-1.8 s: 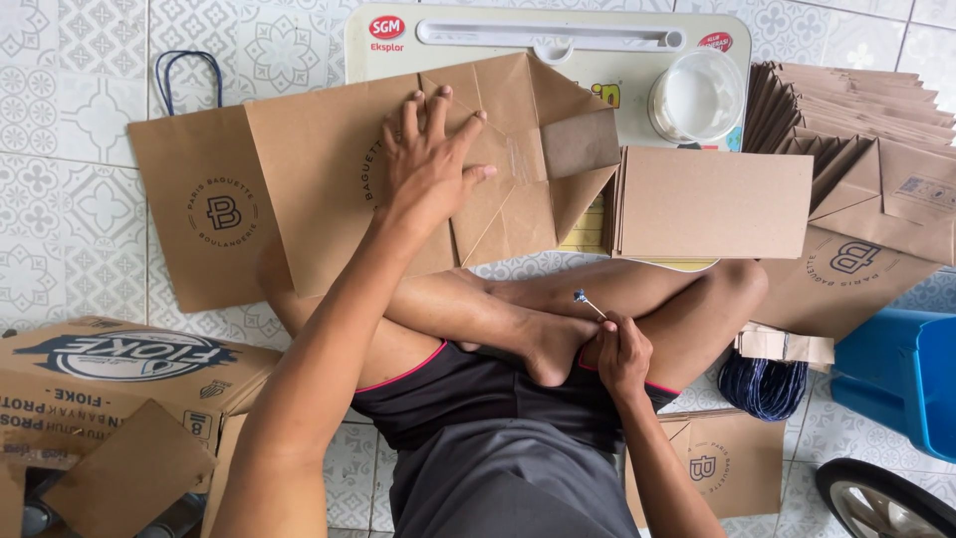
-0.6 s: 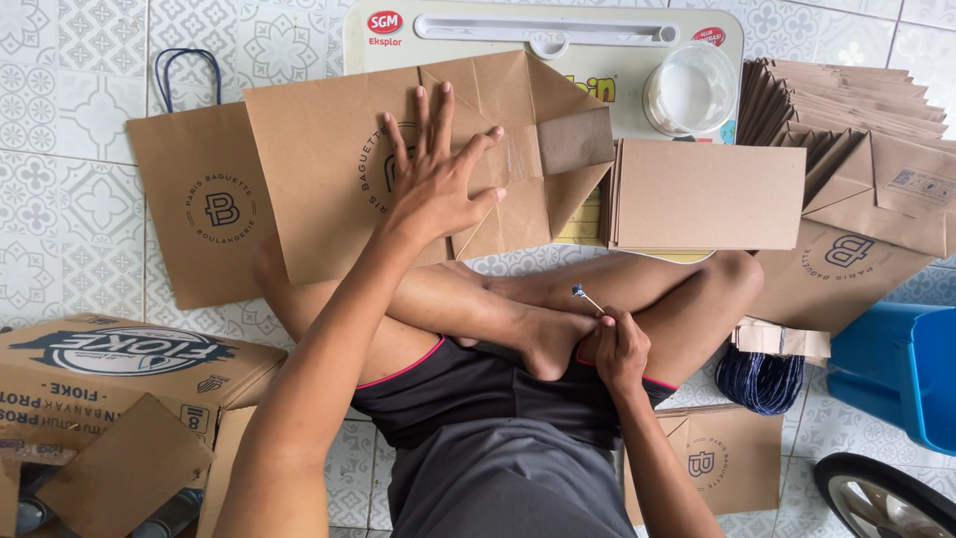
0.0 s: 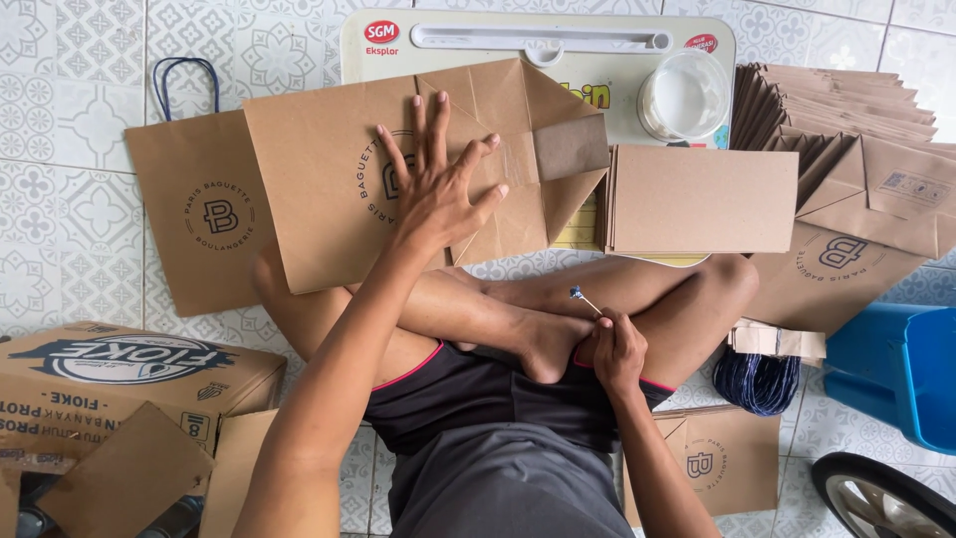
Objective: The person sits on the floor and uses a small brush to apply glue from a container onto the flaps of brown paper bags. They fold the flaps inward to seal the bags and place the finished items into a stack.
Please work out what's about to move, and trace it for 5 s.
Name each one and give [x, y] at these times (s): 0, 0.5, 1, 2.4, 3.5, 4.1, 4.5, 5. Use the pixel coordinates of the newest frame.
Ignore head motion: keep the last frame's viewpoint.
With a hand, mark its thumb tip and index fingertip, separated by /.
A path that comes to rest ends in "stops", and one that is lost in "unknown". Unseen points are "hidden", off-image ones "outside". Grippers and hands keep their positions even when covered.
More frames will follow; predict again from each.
brown paper bag without handles: [415, 175] [411, 185] [387, 190] [389, 193] [381, 182] stops
small blue-tipped glue brush: [592, 305] [654, 320] [728, 104] [701, 132] [565, 252] [590, 213] [583, 185] [585, 189]
left hand: [502, 193]/[497, 149] [498, 198]/[489, 151] [479, 211]/[472, 165] [478, 213]/[473, 163] [463, 207]/[463, 170] stops
right hand: [609, 317]/[600, 317] [670, 342]/[648, 328] [752, 116]/[754, 115] [724, 152]/[727, 147] [595, 271]/[585, 262] [614, 228]/[613, 229] [608, 199]/[598, 200] [606, 199]/[600, 200]

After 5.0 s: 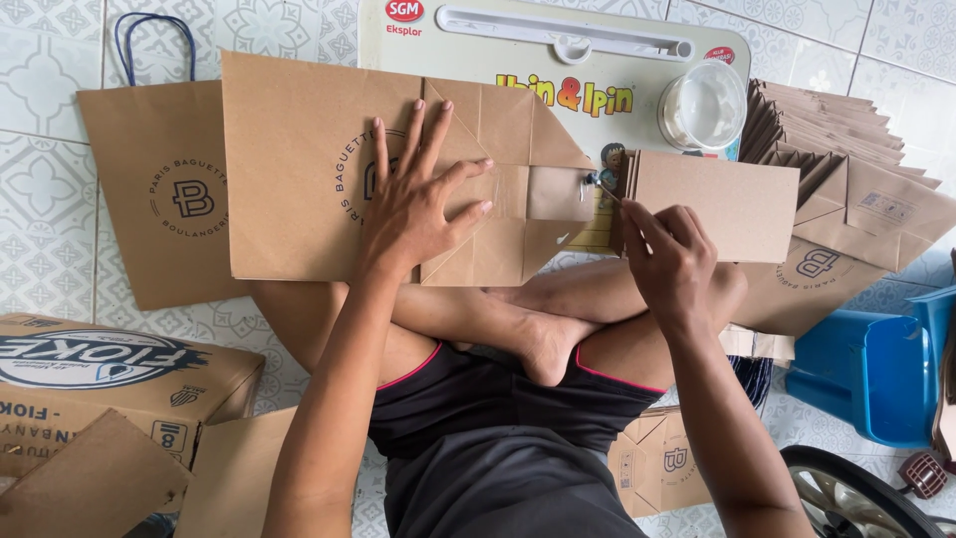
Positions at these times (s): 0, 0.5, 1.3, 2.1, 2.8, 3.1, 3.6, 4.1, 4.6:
brown paper bag without handles: [400, 173] [397, 173] [386, 159] [388, 153] [394, 151] [396, 151] [395, 153] [396, 149] [382, 153]
small blue-tipped glue brush: [609, 194] [606, 214] [580, 260] [541, 286] [555, 276] [548, 277] [580, 265] [546, 271] [605, 251]
left hand: [486, 206]/[488, 168] [485, 206]/[487, 168] [473, 213]/[482, 177] [478, 207]/[482, 175] [479, 205]/[483, 175] [478, 207]/[482, 173] [478, 207]/[484, 173] [480, 206]/[481, 164] [449, 189]/[433, 121]
right hand: [629, 206]/[624, 207] [628, 220]/[627, 231] [609, 277]/[608, 269] [561, 308]/[558, 295] [577, 293]/[575, 287] [575, 294]/[572, 292] [598, 280]/[596, 275] [566, 282]/[574, 294] [623, 259]/[624, 255]

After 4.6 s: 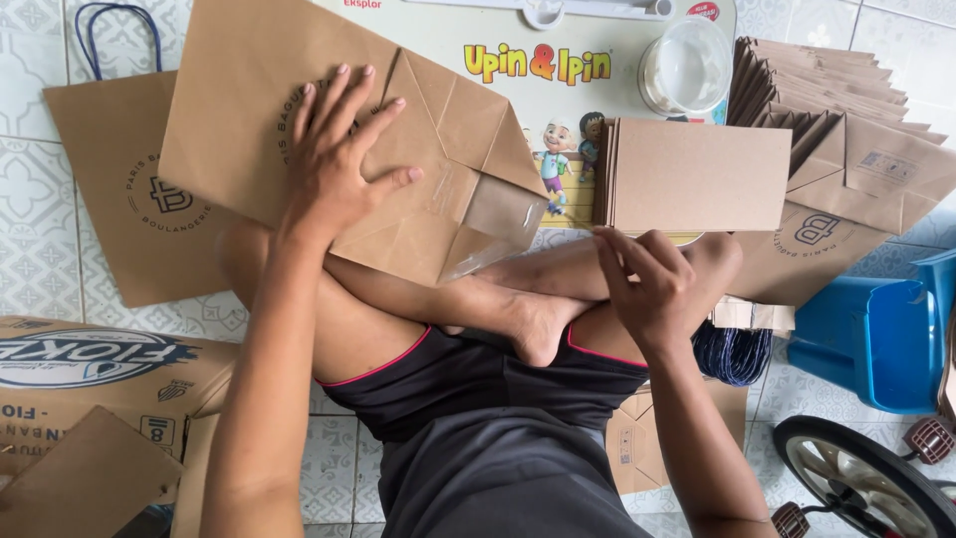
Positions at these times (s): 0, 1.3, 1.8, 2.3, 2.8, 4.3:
brown paper bag without handles: [350, 138] [338, 130] [343, 124] [337, 124] [421, 81] [428, 82]
small blue-tipped glue brush: [586, 229] [512, 278] [540, 271] [548, 263] [552, 250] [528, 240]
left hand: [422, 172]/[402, 101] [414, 177]/[400, 82] [394, 190]/[428, 118] [267, 132]/[176, 88] [369, 48]/outside [461, 155]/[471, 66]
right hand: [604, 236]/[605, 233] [535, 295]/[534, 286] [563, 284]/[565, 272] [569, 280]/[568, 271] [578, 268]/[578, 257] [552, 253]/[547, 245]

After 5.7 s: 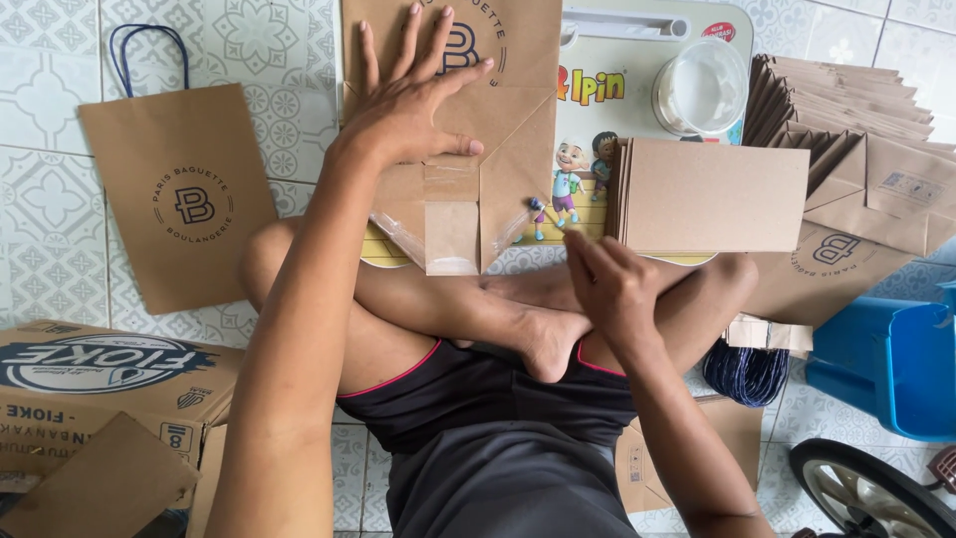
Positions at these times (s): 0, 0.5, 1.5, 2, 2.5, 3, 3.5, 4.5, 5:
brown paper bag without handles: [451, 82] [449, 83] [451, 86] [457, 57] [455, 60] [456, 60] [458, 59] [457, 58] [463, 70]
small blue-tipped glue brush: [554, 221] [510, 262] [518, 251] [509, 238] [512, 233] [543, 204] [534, 214] [506, 235] [542, 267]
left hand: [481, 153]/[493, 65] [482, 149]/[493, 66] [484, 146]/[493, 60] [486, 121]/[500, 31] [487, 121]/[499, 30] [486, 121]/[498, 32] [489, 120]/[499, 31] [488, 120]/[498, 29] [497, 139]/[501, 49]
right hand: [569, 238]/[569, 240] [533, 283]/[529, 274] [535, 269]/[534, 269] [529, 256]/[526, 252] [533, 243]/[532, 248] [555, 220]/[557, 232] [549, 232]/[551, 232] [529, 250]/[526, 248] [554, 279]/[549, 300]

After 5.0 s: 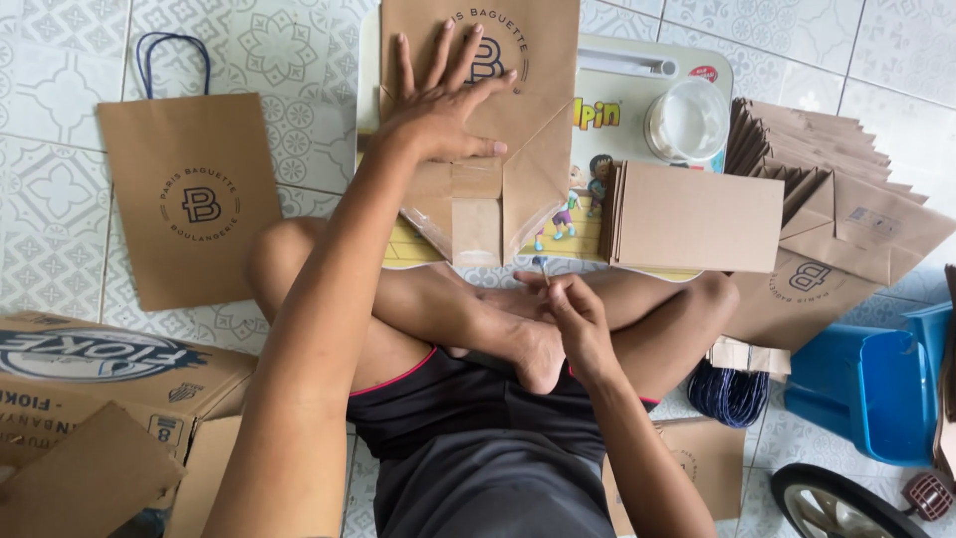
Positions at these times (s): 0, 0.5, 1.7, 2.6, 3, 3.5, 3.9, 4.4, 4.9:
brown paper bag without handles: [478, 90] [482, 98] [485, 69] [480, 75] stops
small blue-tipped glue brush: [544, 273] [529, 309] [520, 213] [481, 83] [485, 95] [467, 98] [472, 101] [479, 84] [492, 83]
left hand: [506, 153]/[513, 75] [467, 151]/[514, 103] [453, 172]/[458, 129] [463, 144]/[441, 144] [448, 185]/[451, 166] [459, 220]/[445, 174] [418, 250]/[412, 207] [439, 242]/[424, 194] [450, 189]/[453, 169]
right hand: [555, 285]/[549, 306] [533, 305]/[527, 320] [537, 218]/[526, 230] [496, 97]/[482, 115] [445, 150]/[486, 127] [452, 154]/[481, 134] [452, 154]/[484, 135] [454, 142]/[487, 128] [473, 109]/[484, 120]

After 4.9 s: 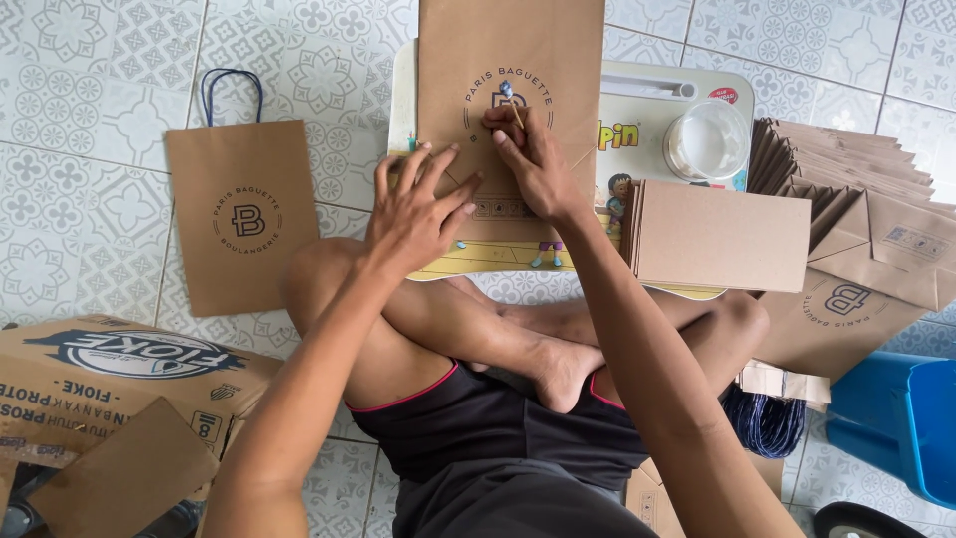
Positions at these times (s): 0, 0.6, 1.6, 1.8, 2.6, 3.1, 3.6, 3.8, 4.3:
small blue-tipped glue brush: [515, 109] [516, 111] [609, 84] [628, 88] [570, 245] [545, 209] [565, 243] [569, 252] [572, 245]
left hand: [474, 207]/[478, 189] [446, 204]/[469, 172] [484, 168]/[469, 160] [508, 195]/[491, 166] [511, 215]/[528, 190] [512, 208]/[536, 182] [514, 208]/[532, 178] [513, 212]/[520, 165] [417, 263]/[403, 220]
right hand: [496, 133]/[507, 143] [501, 132]/[495, 120] [592, 90]/[571, 131] [605, 101]/[576, 137] [568, 248]/[566, 233] [541, 214]/[541, 190] [573, 256]/[575, 231] [581, 267]/[579, 243] [570, 253]/[565, 232]

